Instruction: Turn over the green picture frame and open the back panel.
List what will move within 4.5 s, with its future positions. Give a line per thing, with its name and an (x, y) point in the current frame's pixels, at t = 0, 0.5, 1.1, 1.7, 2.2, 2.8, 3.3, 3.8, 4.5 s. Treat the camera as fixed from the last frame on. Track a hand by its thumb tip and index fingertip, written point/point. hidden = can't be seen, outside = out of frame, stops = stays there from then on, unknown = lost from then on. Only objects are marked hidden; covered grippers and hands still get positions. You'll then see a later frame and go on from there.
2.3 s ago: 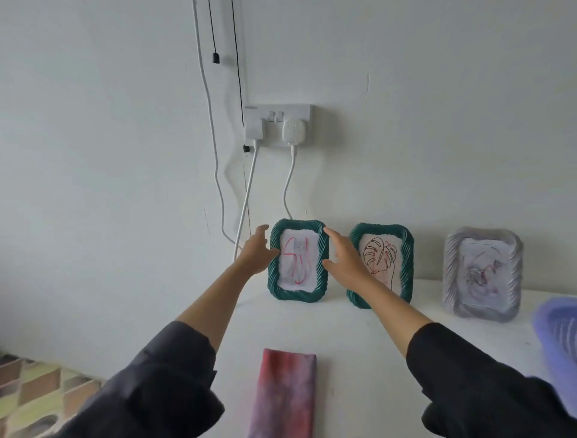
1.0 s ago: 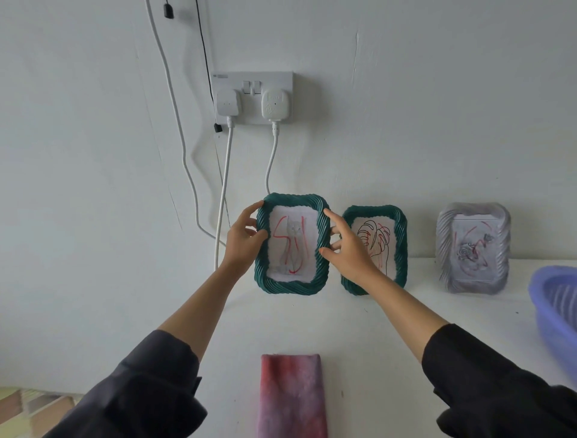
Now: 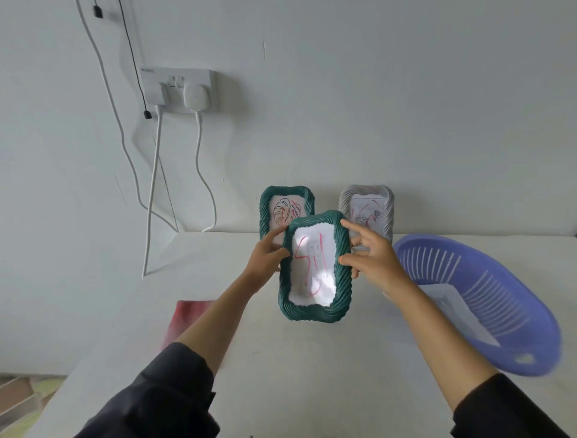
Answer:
green woven picture frame: (315, 266) (333, 304) (312, 315) (318, 328) stops
brown cardboard back panel: hidden (361, 305) (310, 313) (315, 328) (320, 326) stops
left hand: (286, 254)/(290, 230) (311, 245)/(316, 248) (284, 288)/(284, 269) (285, 306)/(284, 309) (286, 282)/(286, 276) (294, 288)/(293, 287) (295, 284)/(293, 287) (290, 289)/(290, 291) (299, 365)/(298, 350)
right hand: (340, 258)/(340, 220) (324, 270)/(322, 236) (308, 302)/(308, 290) (311, 334)/(316, 306) (343, 293)/(335, 282) (338, 290)/(335, 292) (334, 288)/(334, 291) (344, 299)/(336, 298) (350, 373)/(349, 363)

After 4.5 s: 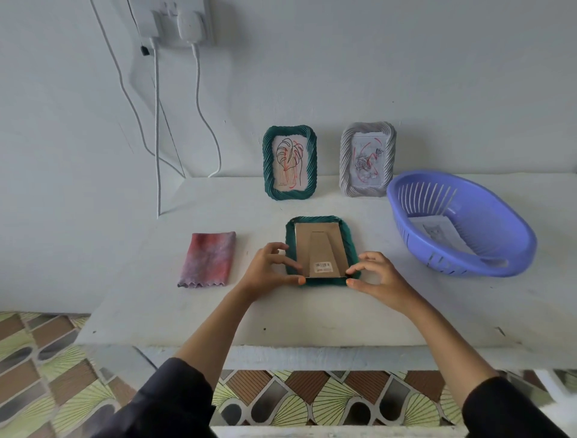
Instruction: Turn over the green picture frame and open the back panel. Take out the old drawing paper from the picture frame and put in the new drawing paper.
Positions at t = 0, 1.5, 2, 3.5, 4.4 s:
brown cardboard back panel: (321, 250) (321, 250) (321, 251) (300, 229) (263, 249)
left hand: (303, 280)/(302, 269) (294, 236)/(295, 237) (295, 237)/(295, 237) (274, 219)/(279, 208) (249, 239)/(244, 236)
right hand: (347, 285)/(346, 276) (343, 240)/(339, 233) (344, 241)/(340, 233) (342, 239)/(338, 231) (338, 245)/(335, 236)

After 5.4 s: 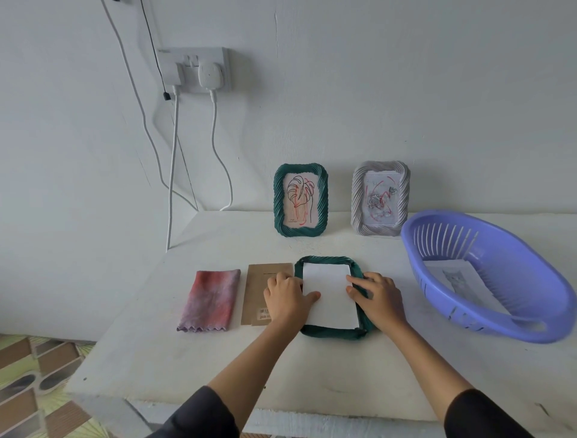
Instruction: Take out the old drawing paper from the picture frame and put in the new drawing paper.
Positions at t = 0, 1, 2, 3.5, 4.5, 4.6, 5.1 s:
white paper with faint drawing: (329, 295) (389, 291) (439, 302) (439, 302) hidden hidden hidden
white paper with grey cat drawing: (462, 287) hidden (487, 292) hidden (325, 288) stops
left hand: (316, 288)/(302, 281) (363, 280)/(357, 269) (400, 266)/(385, 264) (407, 217)/(416, 231) (308, 285)/(306, 284) (310, 285)/(304, 274) (311, 285)/(308, 269)
right hand: (350, 287)/(347, 276) (422, 277)/(415, 245) (437, 261)/(438, 245) (417, 229)/(416, 235) (346, 287)/(348, 277) (345, 288)/(346, 277) (344, 295)/(347, 280)

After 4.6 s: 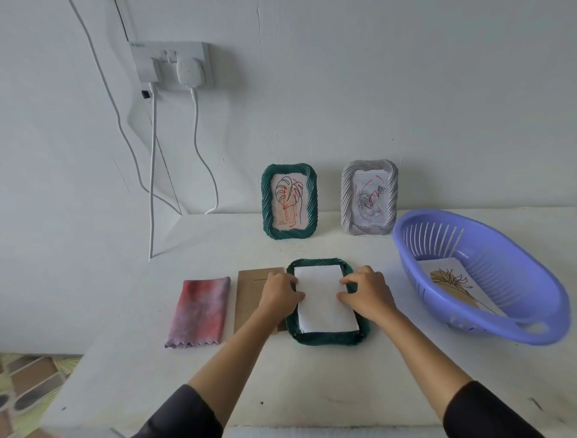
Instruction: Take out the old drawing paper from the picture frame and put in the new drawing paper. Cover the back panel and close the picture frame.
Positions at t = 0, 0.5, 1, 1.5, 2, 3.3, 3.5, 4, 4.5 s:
brown cardboard back panel: (259, 300) (259, 300) (259, 300) (261, 301) (261, 302) (326, 291) stops
white paper with grey cat drawing: (325, 299) (330, 301) (335, 302) (342, 310) stops
left hand: (303, 290)/(296, 279) (304, 290)/(300, 273) (301, 285)/(296, 272) (262, 280)/(258, 267) (259, 289)/(244, 272) (323, 279)/(305, 273) (323, 280)/(302, 277) stops

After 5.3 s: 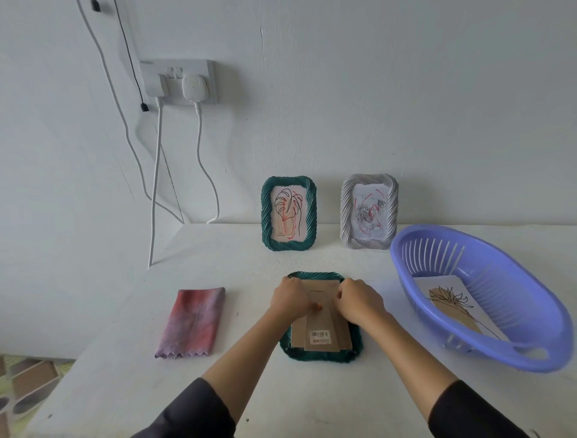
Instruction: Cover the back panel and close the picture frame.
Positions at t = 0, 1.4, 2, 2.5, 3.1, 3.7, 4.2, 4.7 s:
left hand: (322, 301)/(300, 293) (289, 326)/(282, 322) (294, 351)/(297, 341) (294, 349)/(292, 344) (293, 343)/(290, 341) (291, 343)/(291, 340) (294, 275)/(292, 269) (293, 273)/(294, 269)
right hand: (342, 295)/(343, 302) (341, 327)/(344, 326) (344, 347)/(343, 339) (346, 349)/(347, 347) (347, 341)/(361, 350) (349, 343)/(356, 350) (344, 277)/(340, 272) (334, 275)/(333, 269)

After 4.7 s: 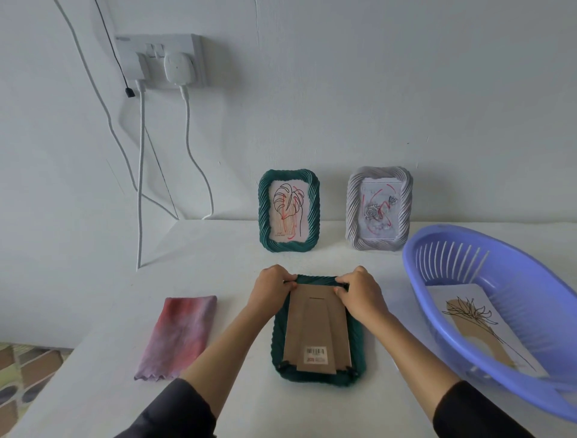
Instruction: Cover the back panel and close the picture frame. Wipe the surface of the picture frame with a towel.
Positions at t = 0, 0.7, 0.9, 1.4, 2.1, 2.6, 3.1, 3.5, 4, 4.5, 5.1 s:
green woven picture frame: (318, 330) (318, 330) (318, 330) (320, 327) (305, 330) (300, 336) (299, 341) stops
white paper with grey cat drawing: hidden hidden hidden hidden hidden (256, 407) (246, 415) stops
pink and purple towel: (178, 337) (178, 337) (178, 337) (178, 337) (178, 337) (178, 337) (178, 337) (186, 341) (287, 303) (307, 308) (317, 356)
left hand: (293, 279)/(293, 273) (292, 281)/(295, 277) (289, 278)/(292, 272) (273, 306)/(281, 291) (294, 264)/(304, 269) (274, 311)/(270, 313) (233, 295)/(200, 277) (205, 310)/(182, 308) (266, 233)/(291, 251) (263, 302)/(266, 284) (267, 302)/(266, 284)
right hand: (337, 283)/(337, 274) (341, 286)/(337, 288) (341, 285)/(336, 283) (358, 325)/(351, 303) (295, 282)/(289, 271) (329, 321)/(337, 297) (330, 320)/(339, 294) (329, 321)/(338, 297) (258, 288)/(272, 277) (311, 308)/(280, 289) (321, 351)/(289, 349)

